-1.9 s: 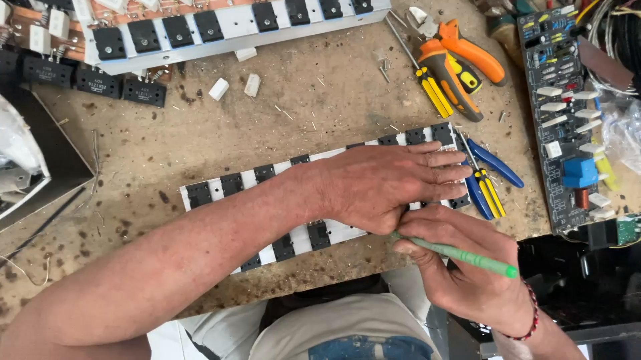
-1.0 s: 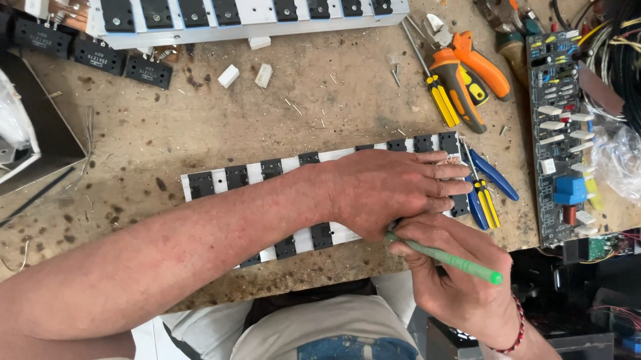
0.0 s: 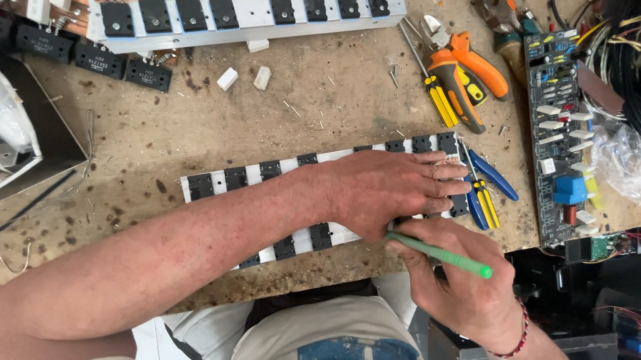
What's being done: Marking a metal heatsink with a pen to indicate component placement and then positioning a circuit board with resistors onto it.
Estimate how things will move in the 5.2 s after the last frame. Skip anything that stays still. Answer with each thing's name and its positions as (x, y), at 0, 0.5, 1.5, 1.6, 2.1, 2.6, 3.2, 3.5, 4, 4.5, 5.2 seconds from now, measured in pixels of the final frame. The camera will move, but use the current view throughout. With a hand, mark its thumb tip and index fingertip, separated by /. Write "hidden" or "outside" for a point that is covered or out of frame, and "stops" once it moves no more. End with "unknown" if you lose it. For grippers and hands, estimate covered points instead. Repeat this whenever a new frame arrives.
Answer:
green pen: (440, 254) (437, 251) (536, 233) (533, 237) (459, 282) (455, 269) (447, 265) (440, 267) (437, 267) (434, 265) (509, 275)
left hand: (407, 245)/(451, 207) (406, 241)/(453, 213) (388, 221)/(477, 198) (387, 218)/(479, 196) (394, 206)/(482, 190) (409, 209)/(478, 194) (403, 214)/(466, 204) (407, 209)/(467, 208) (324, 191)/(375, 161) (287, 249)/(338, 217) (279, 245)/(329, 214)
right hand: (392, 243)/(403, 233) (397, 239)/(400, 237) (527, 221)/(513, 207) (526, 222)/(508, 205) (452, 243)/(450, 228) (440, 236)/(448, 216) (440, 233)/(444, 221) (437, 240)/(440, 225) (429, 238)/(436, 221) (423, 237)/(431, 222) (524, 276)/(479, 245)

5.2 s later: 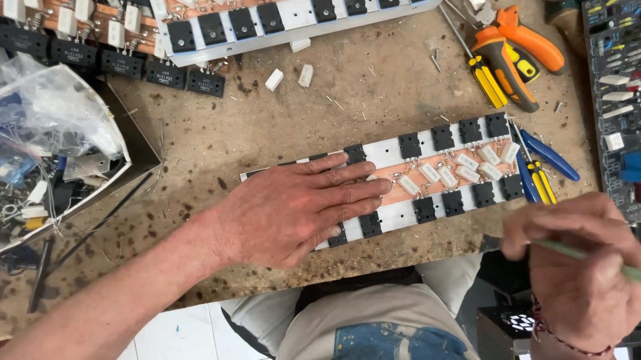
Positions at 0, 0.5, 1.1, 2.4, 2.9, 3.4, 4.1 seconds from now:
green pen: (581, 256) (460, 237) (435, 241) (422, 253) (428, 243) (383, 251) (379, 263)
left hand: (334, 232)/(380, 201) (336, 238)/(381, 200) (335, 232)/(377, 199) (334, 234)/(378, 199) (335, 232)/(380, 200) (328, 235)/(367, 213) (326, 237)/(370, 212)
right hand: (599, 256)/(543, 227) (409, 249)/(397, 235) (389, 244)/(388, 230) (378, 249)/(381, 238) (381, 245)/(384, 236) (337, 257)/(341, 244) (336, 260)/(339, 251)

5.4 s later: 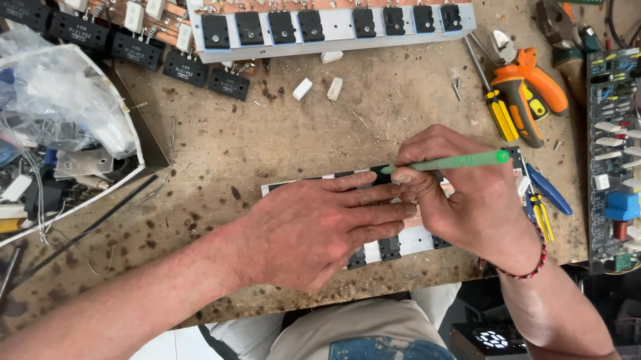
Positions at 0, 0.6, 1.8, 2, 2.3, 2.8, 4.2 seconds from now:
green pen: (446, 163) (442, 164) (455, 157) (475, 230) (413, 299) (384, 317) (393, 309)
left hand: (354, 254)/(406, 221) (355, 255)/(408, 221) (355, 256)/(405, 223) (355, 250)/(408, 228) (350, 267)/(409, 229) (362, 278)/(408, 238) (362, 281)/(411, 230)
right hand: (401, 164)/(402, 166) (397, 164)/(400, 165) (400, 167)/(404, 161) (430, 235)/(423, 249) (352, 292)/(358, 284) (329, 303)/(334, 288) (335, 303)/(343, 289)

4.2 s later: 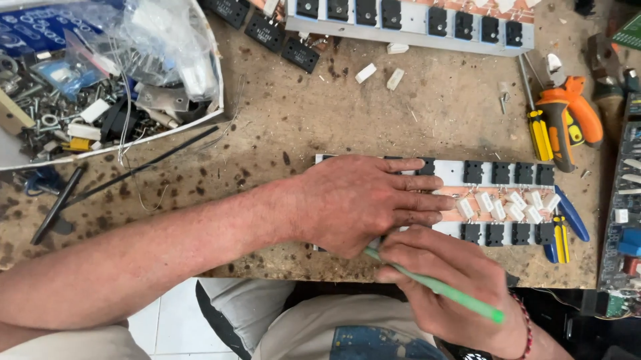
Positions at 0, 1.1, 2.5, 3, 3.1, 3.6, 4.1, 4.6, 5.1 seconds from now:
green pen: (435, 285) (479, 267) (628, 281) (403, 121) (397, 124) (377, 145) (370, 141) (371, 140) (376, 136)
left hand: (392, 264)/(447, 222) (414, 230)/(461, 220) (460, 263)/(438, 192) (455, 264)/(431, 197) (456, 266)/(432, 194) (456, 270)/(428, 210) stops
right hand: (376, 273)/(386, 261) (491, 259)/(474, 228) (559, 262)/(514, 225) (358, 148)/(351, 149) (356, 151)/(350, 153) (341, 159)/(341, 152) (336, 154)/(339, 154) (337, 152)/(336, 156) (338, 154)/(341, 153)

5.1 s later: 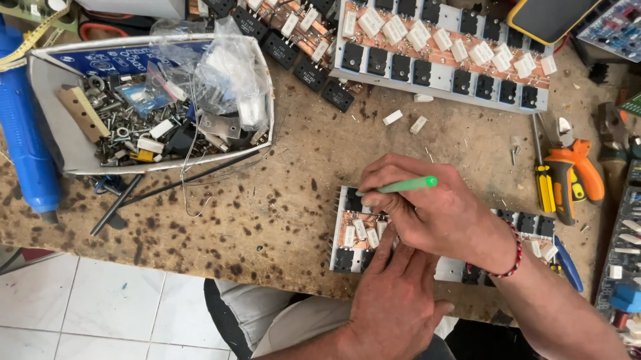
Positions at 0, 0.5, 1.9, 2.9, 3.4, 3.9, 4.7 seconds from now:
green pen: (398, 186) (443, 186) (431, 194) (477, 194) (466, 204) stops
left hand: (453, 308)/(435, 243) (457, 307)/(441, 233) (455, 307)/(435, 240) (455, 305)/(447, 228) (452, 306)/(446, 230) stops
right hand: (364, 198)/(366, 195) (404, 196)/(404, 199) (402, 197)/(398, 200) (440, 198)/(436, 203) (433, 203)/(431, 206) stops

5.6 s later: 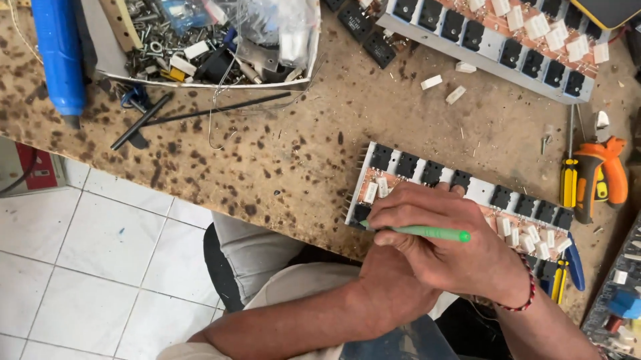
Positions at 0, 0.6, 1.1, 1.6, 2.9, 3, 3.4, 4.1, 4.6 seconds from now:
green pen: (416, 231) (406, 250) (411, 249) (406, 258) (507, 248) (496, 252) (492, 250) (492, 251) (469, 252)
left hand: (447, 267)/(455, 218) (450, 245)/(461, 197) (388, 192)/(397, 161) (391, 190)/(402, 159) (466, 279)/(473, 206) (464, 279)/(477, 204) (476, 279)/(489, 210) (395, 235)/(437, 213) (401, 233)/(433, 208)
right hand: (379, 235)/(377, 230) (375, 242)/(368, 234) (383, 242)/(369, 235) (380, 240)/(372, 238) (490, 224)/(503, 208) (484, 230)/(489, 215) (490, 234)/(486, 220) (474, 230)/(485, 218) (431, 248)/(427, 231)

